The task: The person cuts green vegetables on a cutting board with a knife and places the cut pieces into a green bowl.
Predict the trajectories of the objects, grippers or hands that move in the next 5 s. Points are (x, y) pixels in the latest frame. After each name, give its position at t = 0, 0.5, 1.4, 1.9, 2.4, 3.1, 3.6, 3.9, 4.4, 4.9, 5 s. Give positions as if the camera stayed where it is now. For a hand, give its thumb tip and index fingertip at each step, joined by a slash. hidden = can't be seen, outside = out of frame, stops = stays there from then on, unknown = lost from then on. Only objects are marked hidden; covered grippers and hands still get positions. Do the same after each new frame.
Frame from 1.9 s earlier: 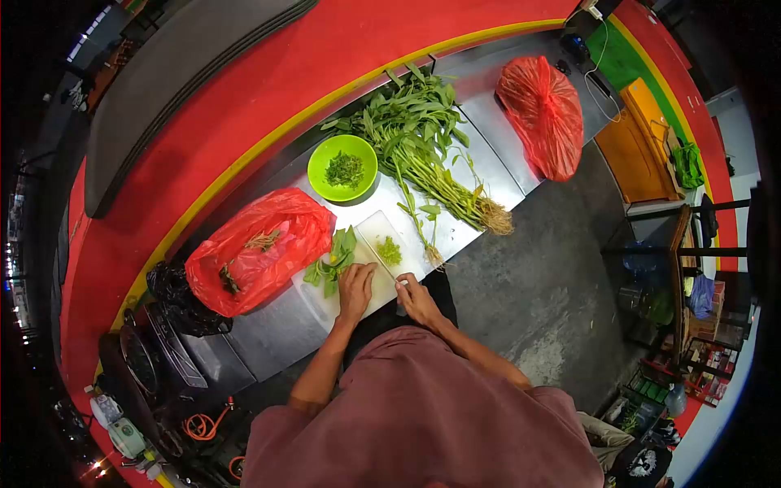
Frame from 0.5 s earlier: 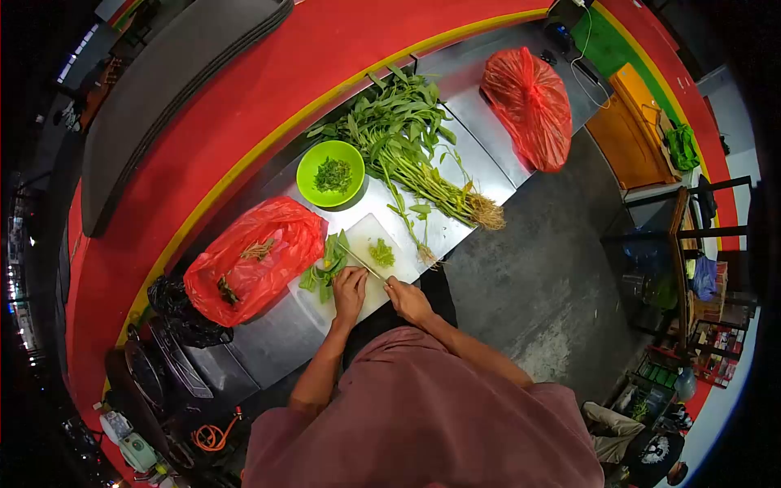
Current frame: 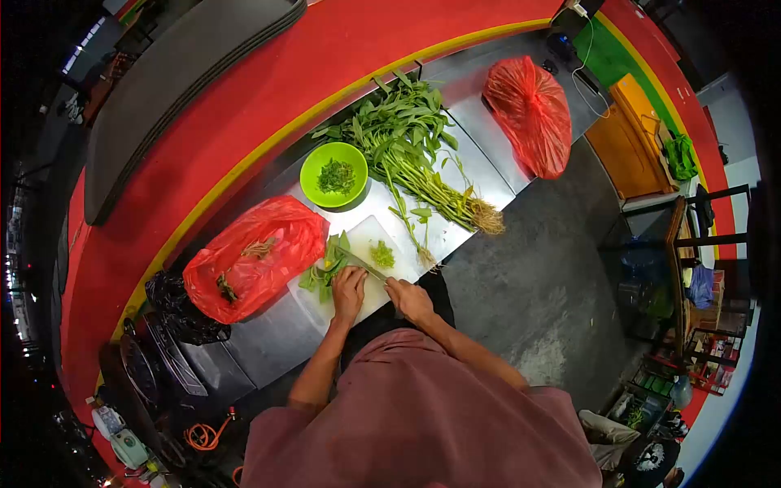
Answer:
kitchen knife: (365, 266) (377, 254) (380, 269) (374, 270) (372, 266) (366, 262) (366, 264) (367, 264) (360, 260) (382, 260) (382, 264)

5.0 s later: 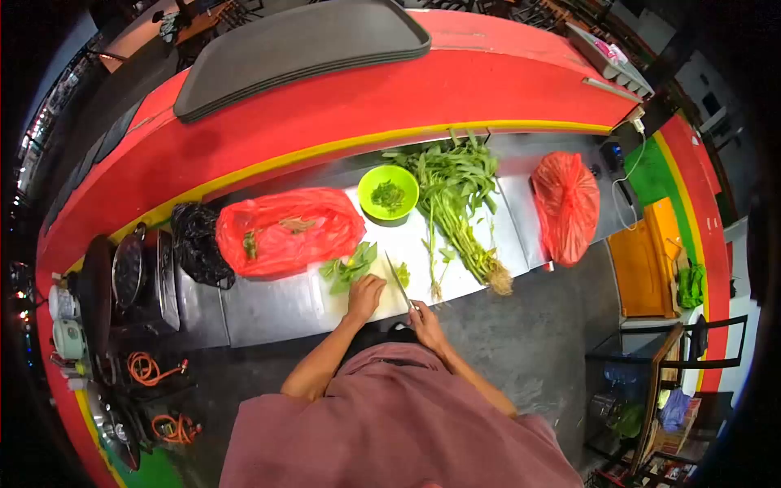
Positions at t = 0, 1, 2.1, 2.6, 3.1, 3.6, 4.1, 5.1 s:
kitchen knife: (399, 282) (399, 300) (396, 296) (396, 295) (398, 296) (391, 286) (393, 290) (388, 281)
right hand: (409, 304)/(409, 296) (411, 323)/(409, 315) (408, 317)/(407, 305) (406, 315)/(406, 307) (410, 315)/(406, 311) (401, 305)/(401, 298) (404, 310)/(404, 299) (398, 299)/(396, 292)

